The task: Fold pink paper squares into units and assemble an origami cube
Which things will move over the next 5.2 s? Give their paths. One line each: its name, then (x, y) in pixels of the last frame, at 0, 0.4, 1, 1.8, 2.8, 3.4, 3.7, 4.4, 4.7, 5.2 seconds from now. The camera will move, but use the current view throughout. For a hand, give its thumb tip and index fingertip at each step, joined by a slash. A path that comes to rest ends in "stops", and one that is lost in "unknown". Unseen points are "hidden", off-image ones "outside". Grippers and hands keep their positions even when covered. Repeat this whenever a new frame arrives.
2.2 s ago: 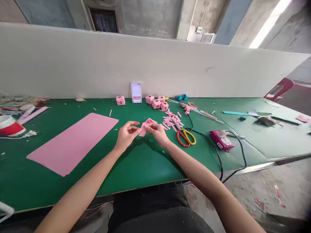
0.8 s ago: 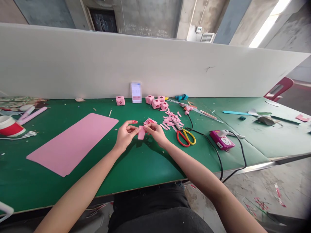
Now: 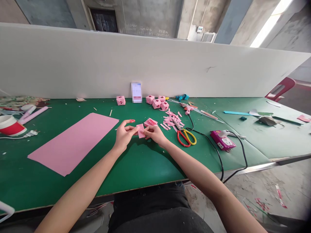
folded pink paper square: (141, 131) (140, 130) (139, 132) (141, 130) (142, 129) (141, 131) (142, 131) (140, 128) (142, 128) (156, 117)
left hand: (140, 127)/(135, 122) (139, 126)/(134, 122) (140, 127)/(136, 121) (142, 130)/(138, 123) (140, 128)/(137, 119) (138, 128)/(137, 122) (141, 130)/(141, 123) (135, 126)/(133, 122) (137, 127)/(135, 122) (134, 129)/(130, 120)
right hand: (140, 131)/(144, 133) (139, 131)/(143, 133) (140, 132)/(141, 134) (151, 126)/(151, 127) (144, 130)/(144, 132) (144, 131)/(144, 132) (144, 131)/(143, 132) (154, 123)/(154, 125) (148, 123)/(148, 123) (161, 117)/(160, 116)

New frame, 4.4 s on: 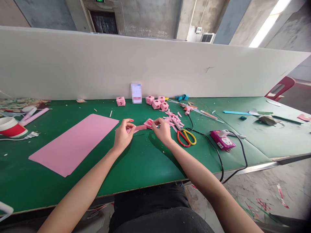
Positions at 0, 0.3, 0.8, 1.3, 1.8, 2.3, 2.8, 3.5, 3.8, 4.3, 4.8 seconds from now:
folded pink paper square: (140, 128) (142, 129) (156, 118) (154, 122) hidden hidden hidden hidden hidden hidden hidden
pink paper square: (133, 130) (133, 130) (133, 130) (133, 130) (138, 131) (145, 125) (141, 130) (141, 126) (137, 127) (140, 130) (141, 129)
left hand: (135, 127)/(133, 122) (137, 128)/(135, 122) (134, 130)/(130, 121) (133, 129)/(131, 121) (141, 129)/(136, 122) (130, 124)/(125, 119) (139, 126)/(137, 123) (138, 124)/(135, 120) (138, 125)/(133, 120) (142, 130)/(138, 124) (140, 128)/(137, 122)
right hand: (154, 123)/(154, 125) (148, 124)/(148, 124) (160, 118)/(160, 117) (159, 120)/(156, 120) (142, 132)/(145, 132) (146, 128)/(148, 129) (142, 129)/(145, 130) (142, 131)/(141, 125) (138, 135)/(138, 127) (141, 135)/(140, 124) (141, 134)/(141, 132)

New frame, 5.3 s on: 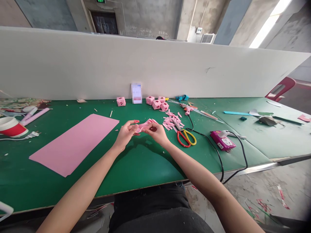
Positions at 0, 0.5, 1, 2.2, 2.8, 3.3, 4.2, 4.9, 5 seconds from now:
left hand: (139, 125)/(138, 122) (142, 129)/(138, 122) (143, 129)/(139, 126) (143, 129)/(140, 127) (143, 129)/(139, 128) (145, 130)/(141, 128) (143, 130)/(136, 122) stops
right hand: (142, 129)/(146, 131) (143, 129)/(148, 123) (144, 127)/(146, 127) (144, 126)/(146, 128) (144, 126)/(147, 128) (143, 127)/(147, 129) (141, 130)/(143, 133) stops

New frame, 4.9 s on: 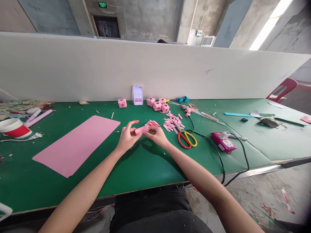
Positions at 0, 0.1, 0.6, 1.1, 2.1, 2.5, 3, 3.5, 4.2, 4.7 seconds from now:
left hand: (144, 133)/(139, 123) (143, 133)/(140, 124) (142, 131)/(138, 123) (141, 133)/(138, 124) (142, 130)/(140, 126) (143, 131)/(141, 126) (141, 130)/(139, 126) (140, 131)/(140, 127) (132, 126)/(129, 120) (132, 128)/(130, 121)
right hand: (143, 133)/(144, 134) (144, 133)/(145, 134) (149, 128)/(149, 129) (142, 132)/(147, 135) (145, 127)/(147, 125) (144, 132)/(144, 132) (152, 126)/(151, 126) (143, 132)/(142, 134) (147, 129)/(147, 131) (147, 129)/(147, 131)

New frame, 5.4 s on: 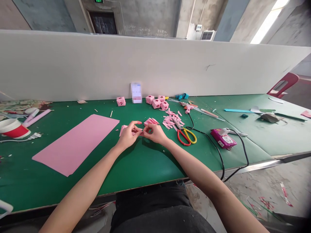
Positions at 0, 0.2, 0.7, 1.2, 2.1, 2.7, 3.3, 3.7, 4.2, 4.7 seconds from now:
pink paper square: (142, 133) (141, 130) (141, 128) (144, 123) (141, 126) (142, 127) (136, 127) (139, 128) (141, 128) (142, 129)
left hand: (143, 132)/(142, 125) (136, 127)/(135, 122) (136, 126)/(134, 121) (138, 125)/(133, 118) (143, 129)/(138, 120) (142, 130)/(139, 121) (139, 128)/(135, 122) (140, 125)/(137, 122) (143, 129)/(139, 122) (142, 128)/(139, 122)
right hand: (143, 134)/(144, 134) (148, 130)/(148, 130) (145, 125)/(145, 127) (149, 121)/(149, 124) (144, 125)/(143, 128) (144, 124)/(144, 129) (141, 133)/(142, 123) (141, 132)/(141, 132) (142, 128)/(145, 131) (142, 129)/(145, 127)

